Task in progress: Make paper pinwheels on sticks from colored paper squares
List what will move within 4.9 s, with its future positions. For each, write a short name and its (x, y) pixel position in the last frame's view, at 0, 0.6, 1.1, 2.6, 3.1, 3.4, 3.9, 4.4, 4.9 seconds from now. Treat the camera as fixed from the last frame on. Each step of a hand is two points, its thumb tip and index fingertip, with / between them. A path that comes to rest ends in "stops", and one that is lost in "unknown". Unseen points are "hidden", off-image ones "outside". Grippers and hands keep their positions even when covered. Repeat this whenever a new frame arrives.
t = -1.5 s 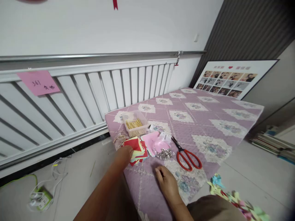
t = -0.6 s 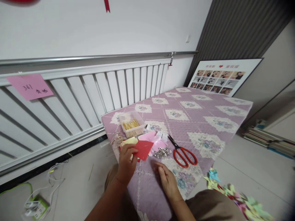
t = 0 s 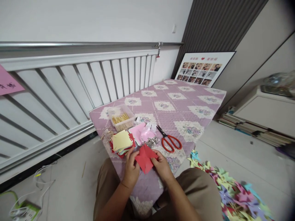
red-handled scissors: (167, 139) (167, 139) (167, 139) hidden (159, 201) (159, 200) (159, 196) stops
left hand: (137, 161)/(139, 152) (139, 155)/(141, 150) (140, 154)/(139, 151) (137, 155)/(137, 153) (137, 155)/(137, 152) (138, 156)/(137, 153) (140, 157)/(139, 152) stops
right hand: (150, 157)/(148, 152) (151, 155)/(150, 152) (165, 146)/(164, 143) unknown

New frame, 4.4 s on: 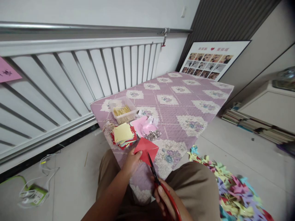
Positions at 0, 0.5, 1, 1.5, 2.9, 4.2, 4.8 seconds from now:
red paper square: (147, 150) (146, 150) (146, 150) (146, 150) (145, 150) (142, 149) (151, 155)
red-handled scissors: (159, 185) (160, 186) (160, 186) (160, 186) (160, 186) (173, 183) (165, 167)
left hand: (144, 150)/(143, 147) (144, 150)/(142, 146) (143, 149)/(142, 146) (143, 149)/(141, 146) (142, 150)/(142, 147) (139, 149)/(137, 148) (146, 158)/(147, 156)
right hand: (158, 186)/(151, 183) (158, 188)/(152, 183) (157, 187)/(151, 182) (156, 187)/(151, 183) (157, 188)/(152, 183) (170, 185)/(164, 175) (155, 163)/(157, 164)

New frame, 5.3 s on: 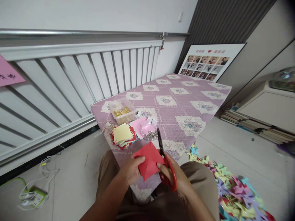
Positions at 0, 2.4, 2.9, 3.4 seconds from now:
red paper square: (149, 160) (136, 147) (143, 153) (144, 166)
red-handled scissors: (165, 160) hidden (159, 167) (162, 168)
left hand: (145, 156)/(147, 152) (135, 147)/(133, 145) (141, 153)/(143, 152) (135, 155)/(138, 152)

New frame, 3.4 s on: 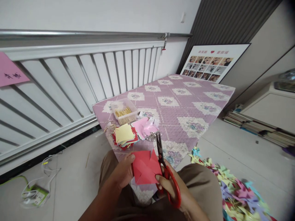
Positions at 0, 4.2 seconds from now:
left hand: (138, 156)/(140, 153) (139, 156)/(145, 157)

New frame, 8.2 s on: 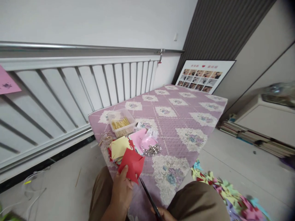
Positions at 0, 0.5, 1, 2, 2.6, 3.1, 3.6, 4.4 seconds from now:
red paper square: hidden hidden hidden (144, 175) (143, 174) (144, 179) (148, 170) (141, 170)
red-handled scissors: hidden (181, 164) (174, 152) (171, 150) stops

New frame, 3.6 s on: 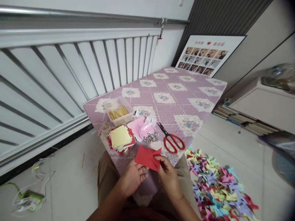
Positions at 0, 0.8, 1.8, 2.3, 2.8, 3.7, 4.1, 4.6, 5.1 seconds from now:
red paper square: (148, 158) (142, 157) (140, 155) (142, 157) (142, 157) (143, 157) (142, 155) (146, 161) (148, 158)
left hand: (132, 161)/(141, 158) (139, 155)/(139, 153) (143, 156)/(142, 156) (144, 158)/(144, 159) (143, 157)/(145, 159) (146, 160)/(146, 160) (143, 158)/(142, 159) (143, 163)/(147, 161) unknown
right hand: (156, 161)/(155, 158) (151, 168)/(147, 164) (147, 163)/(146, 169) (147, 162)/(147, 169) (149, 162)/(148, 170) (148, 162)/(148, 170) (155, 160)/(154, 157) (146, 163)/(142, 158) (147, 159)/(146, 157)

